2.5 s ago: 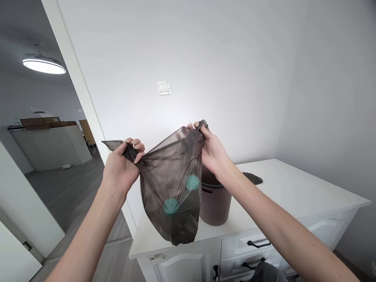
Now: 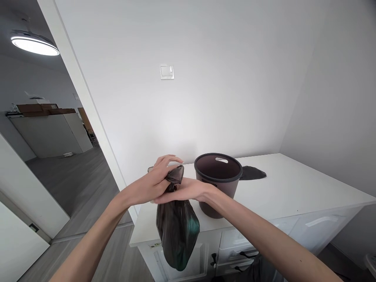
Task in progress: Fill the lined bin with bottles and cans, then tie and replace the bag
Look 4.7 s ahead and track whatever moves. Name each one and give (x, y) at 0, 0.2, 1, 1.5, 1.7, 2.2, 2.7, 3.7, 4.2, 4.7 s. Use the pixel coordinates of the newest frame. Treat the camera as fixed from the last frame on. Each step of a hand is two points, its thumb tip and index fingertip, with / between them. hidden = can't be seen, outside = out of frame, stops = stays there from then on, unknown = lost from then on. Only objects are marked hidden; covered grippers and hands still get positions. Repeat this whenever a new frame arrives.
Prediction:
filled dark trash bag: (177, 227) (179, 227) (192, 220) (199, 222) (199, 227) (193, 234) (187, 235) (219, 260) (311, 209) (284, 179)
left hand: (171, 180)/(185, 178) (177, 179)/(183, 170) (184, 195)/(186, 192) (182, 183)/(178, 196) (186, 193)/(184, 204) (185, 176)/(188, 175) (170, 177)/(173, 177) (188, 187)/(195, 191) (185, 194)/(184, 199) (183, 195)/(184, 201)
right hand: (157, 206)/(165, 198) (158, 190)/(163, 192) (180, 164)/(182, 188) (200, 192)/(188, 189) (198, 188)/(190, 180) (192, 183)/(181, 183) (195, 191)/(187, 194) (200, 223)/(207, 235) (321, 171)/(316, 177) (277, 175)/(278, 178)

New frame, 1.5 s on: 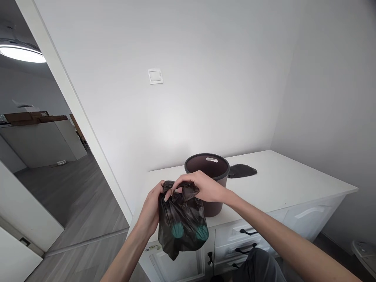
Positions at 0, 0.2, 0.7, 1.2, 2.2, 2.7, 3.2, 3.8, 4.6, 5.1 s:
filled dark trash bag: (182, 222) (182, 227) (177, 234) (173, 235) (196, 256) (290, 203) (271, 176) (271, 179) stops
left hand: (169, 185)/(165, 199) (172, 195)/(171, 206) (170, 179)/(175, 178) (158, 181)/(162, 181) (172, 189)/(181, 193) (177, 196)/(176, 201) (176, 198)/(177, 203) stops
right hand: (187, 193)/(174, 191) (185, 189)/(177, 183) (179, 185)/(168, 186) (182, 193)/(173, 196) (184, 223)/(191, 234) (296, 167)/(294, 172) (264, 172)/(266, 175) (249, 200)/(251, 185) (259, 198)/(268, 184) (243, 210)/(246, 193)

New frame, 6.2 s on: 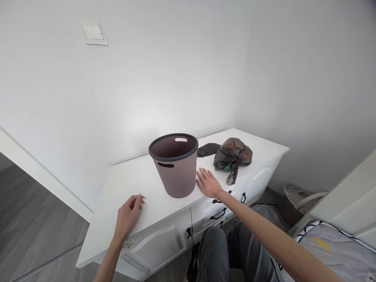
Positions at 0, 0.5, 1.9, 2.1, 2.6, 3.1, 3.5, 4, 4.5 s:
empty dark bin liner: (208, 150) (208, 150) (208, 150) (208, 150) (208, 149) (206, 155) (206, 165) (211, 203) (198, 207)
left hand: (142, 194)/(145, 200) (143, 194)/(145, 200) (144, 193)/(146, 201) (144, 194)/(146, 201) (144, 193)/(146, 200) (144, 193)/(146, 200) (145, 194)/(146, 201) (174, 202)/(175, 201) (187, 206)/(186, 209)
right hand: (197, 180)/(197, 172) (196, 177)/(197, 169) (198, 162)/(200, 157) (198, 163)/(201, 157) (199, 165)/(201, 159) (197, 173)/(198, 166) (203, 188)/(200, 181) (224, 209)/(215, 199) (220, 199)/(215, 180)

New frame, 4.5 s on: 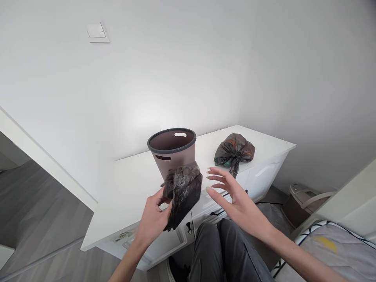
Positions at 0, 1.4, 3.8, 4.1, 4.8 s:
empty dark bin liner: (182, 192) (171, 189) (114, 188) (146, 134) (166, 149)
left hand: (179, 196)/(179, 199) (128, 171)/(123, 157) unknown
right hand: (211, 189)/(208, 172) (205, 182)/(196, 184) (135, 126)/(143, 109) (167, 127)/(159, 95) (167, 138)/(161, 132)

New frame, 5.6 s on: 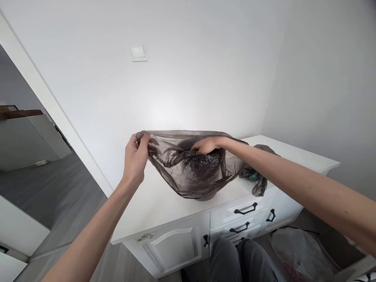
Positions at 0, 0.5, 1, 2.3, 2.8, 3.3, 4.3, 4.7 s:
mauve plastic waste bin: (201, 172) (201, 172) (201, 172) hidden (229, 142) (234, 138) stops
empty dark bin liner: (193, 163) (195, 148) hidden hidden (229, 137) (234, 133) stops
left hand: (150, 133)/(150, 140) (156, 136)/(155, 140) (170, 162)/(169, 161) (171, 190)/(164, 185) (171, 192)/(165, 185) (171, 192)/(166, 185) (169, 183)/(161, 174) (171, 177)/(163, 170)
right hand: (194, 162)/(190, 160) (211, 117)/(206, 121) unknown

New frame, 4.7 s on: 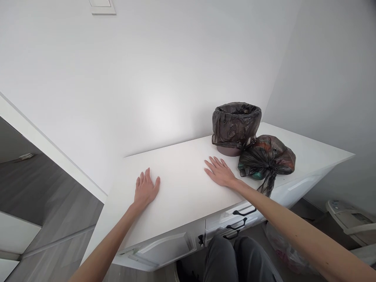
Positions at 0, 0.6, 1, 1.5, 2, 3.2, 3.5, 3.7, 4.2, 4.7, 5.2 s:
filled dark trash bag: (267, 158) (267, 158) (267, 158) (267, 158) (267, 158) (267, 158) (267, 158) (266, 157) (265, 157) (251, 163) (216, 172)
left hand: (158, 178)/(149, 170) (162, 172)/(154, 164) (161, 172)/(154, 165) (162, 172)/(155, 166) (162, 172)/(155, 166) (170, 180)/(159, 170) (167, 180)/(158, 171) (167, 181)/(158, 171) (166, 180)/(159, 172) (165, 180)/(159, 172) (175, 186)/(177, 175)
right hand: (205, 170)/(206, 162) (200, 164)/(201, 157) (201, 164)/(202, 157) (201, 165)/(203, 158) (200, 173)/(200, 163) (253, 196)/(234, 185) (289, 173)/(267, 172) (295, 172)/(269, 171) (293, 173)/(273, 169) (256, 189)/(238, 177) (229, 214)/(206, 205)

